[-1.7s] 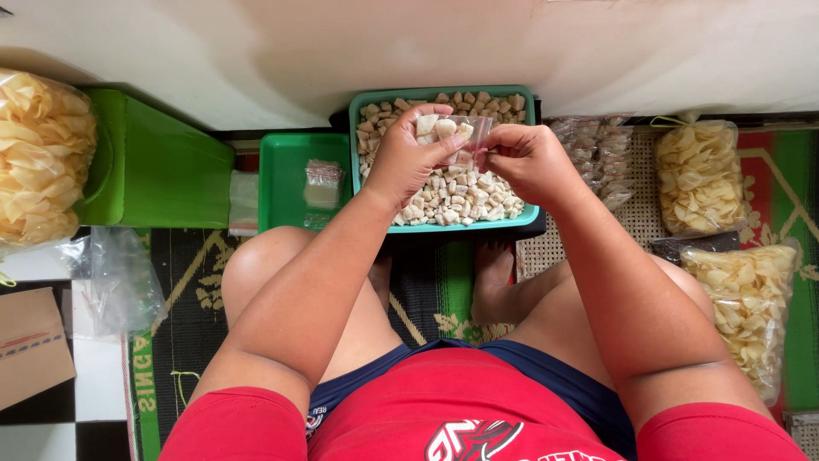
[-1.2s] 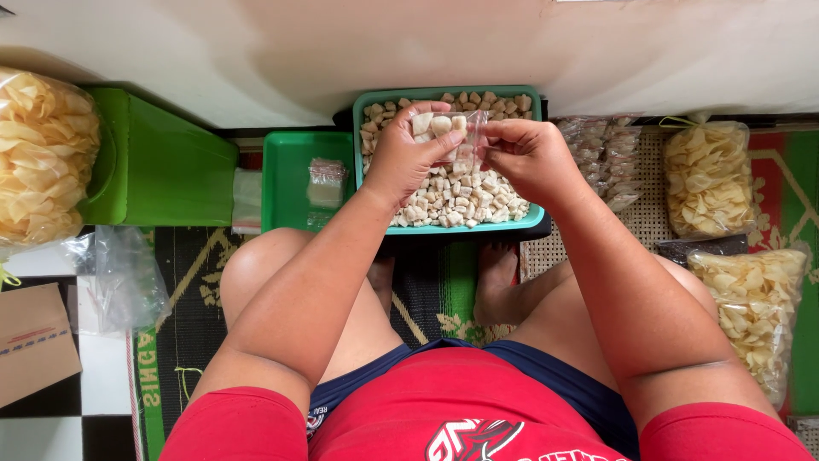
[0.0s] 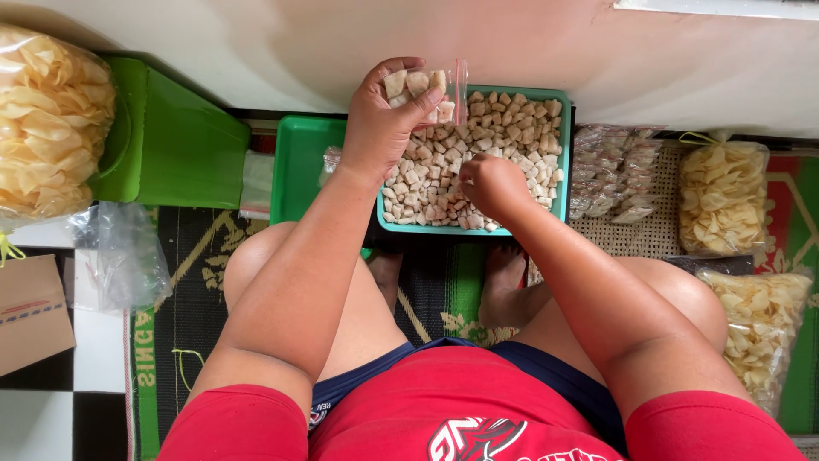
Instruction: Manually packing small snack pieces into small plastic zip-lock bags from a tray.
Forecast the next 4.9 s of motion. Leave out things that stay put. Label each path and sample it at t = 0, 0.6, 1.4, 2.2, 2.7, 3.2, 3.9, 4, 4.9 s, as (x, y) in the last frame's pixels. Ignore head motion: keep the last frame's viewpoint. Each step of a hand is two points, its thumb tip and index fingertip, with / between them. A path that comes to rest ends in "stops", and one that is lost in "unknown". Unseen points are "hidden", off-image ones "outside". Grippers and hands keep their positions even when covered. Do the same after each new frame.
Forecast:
small zip-lock bag filled with snack pieces: (425, 92) (467, 126) (496, 146) (497, 177) (500, 179) (499, 177) (498, 177) (497, 172) (575, 153)
small pale snack piece: hidden (507, 128) (525, 140) hidden hidden hidden hidden hidden hidden
left hand: (440, 91)/(423, 68) (479, 125)/(463, 95) (506, 127)/(501, 128) (514, 154)/(510, 148) (515, 157)/(510, 165) (505, 161)/(501, 157) (509, 147)/(506, 146) (505, 143)/(503, 140) (508, 132)/(508, 133)
right hand: (460, 180)/(461, 182) (513, 126)/(518, 116) (526, 142)/(528, 127) (522, 161)/(517, 146) (521, 163)/(512, 155) (530, 162)/(519, 154) (524, 162)/(515, 152) (519, 162)/(514, 148) (606, 129)/(600, 135)

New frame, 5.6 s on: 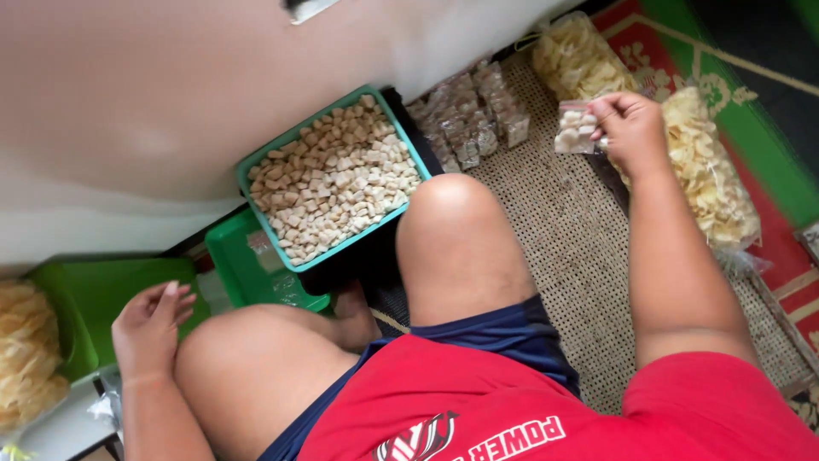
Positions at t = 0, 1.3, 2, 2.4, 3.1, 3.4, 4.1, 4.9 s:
small zip-lock bag filled with snack pieces: (577, 128) (491, 139) hidden hidden hidden hidden hidden hidden
left hand: (174, 286)/(177, 285) (196, 300)/(196, 307) (259, 212)/(262, 216) (202, 214)/(208, 213) (281, 304)/(282, 301) (275, 262)/(271, 258) (267, 245)/(260, 240) (256, 253)/(255, 252)
right hand: (591, 104)/(590, 107) (491, 146)/(493, 161) (501, 73)/(494, 72) (378, 151)/(372, 143) (448, 128)/(446, 117) (468, 124)/(468, 114) (451, 132)/(451, 126) (451, 138)/(451, 132)

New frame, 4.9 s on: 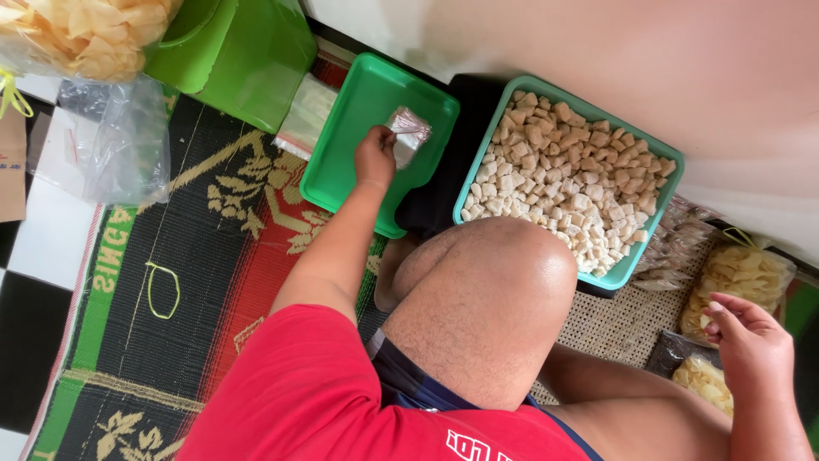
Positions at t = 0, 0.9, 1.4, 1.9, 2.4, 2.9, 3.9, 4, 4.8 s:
empty clear zip-lock bag with red strip: (404, 138) (675, 245) outside (779, 292) (720, 246) (755, 236) (807, 304) (795, 307) (723, 297)
left hand: (392, 136)/(391, 134) (667, 206)/(654, 197) outside (778, 295)/(773, 276) (726, 246)/(734, 240) (751, 236)/(746, 241) (793, 308)/(804, 299) (788, 311)/(789, 299) (761, 300)/(785, 268)
right hand: (711, 307)/(711, 299) (759, 311)/(756, 289) outside outside (751, 249)/(812, 208) (792, 287)/outside outside outside (747, 282)/(766, 267)

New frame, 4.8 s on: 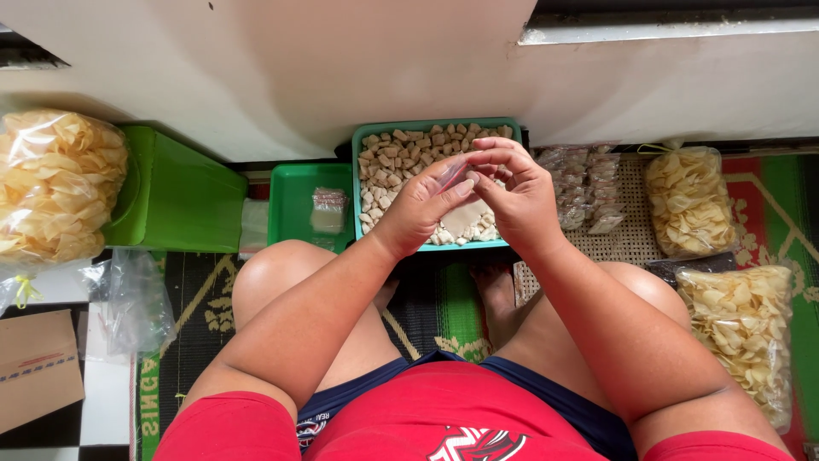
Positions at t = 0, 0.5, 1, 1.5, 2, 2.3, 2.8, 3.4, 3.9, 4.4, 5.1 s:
empty clear zip-lock bag with red strip: (461, 192) (445, 183) (445, 190) (439, 200) (444, 217) (455, 202) (447, 225) (444, 216) (442, 211) (445, 206) (427, 197)
left hand: (473, 181)/(484, 153) (471, 194)/(463, 156) (465, 206)/(460, 176) (462, 212)/(455, 196) (467, 230)/(458, 216) (470, 232)/(463, 225) (467, 254)/(471, 234) (466, 241)/(466, 230) (466, 238)/(464, 225) (468, 233)/(474, 206) (451, 221)/(439, 201)
right hand: (468, 175)/(472, 159) (466, 172)/(477, 158) (476, 211)/(443, 199) (481, 211)/(454, 207) (455, 208)/(455, 203) (481, 186)/(485, 190) (458, 220)/(458, 221) (586, 123)/(574, 152) (612, 121)/(609, 122) (495, 204)/(480, 185) (447, 207)/(445, 202)

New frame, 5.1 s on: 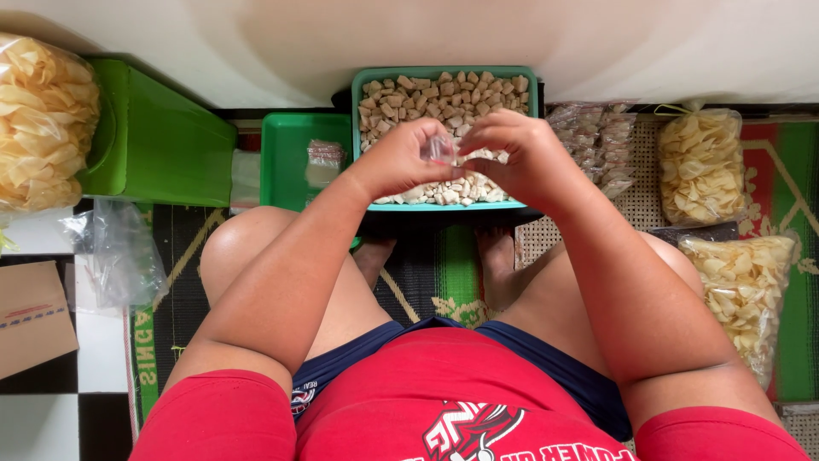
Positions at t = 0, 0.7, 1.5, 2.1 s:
empty clear zip-lock bag with red strip: (439, 150) (408, 131) stops
left hand: (465, 177)/(452, 154) (436, 150)/(418, 133) stops
right hand: (461, 162)/(460, 156) (480, 107)/(481, 125) (484, 100)/(478, 117) (473, 129)/(469, 99)

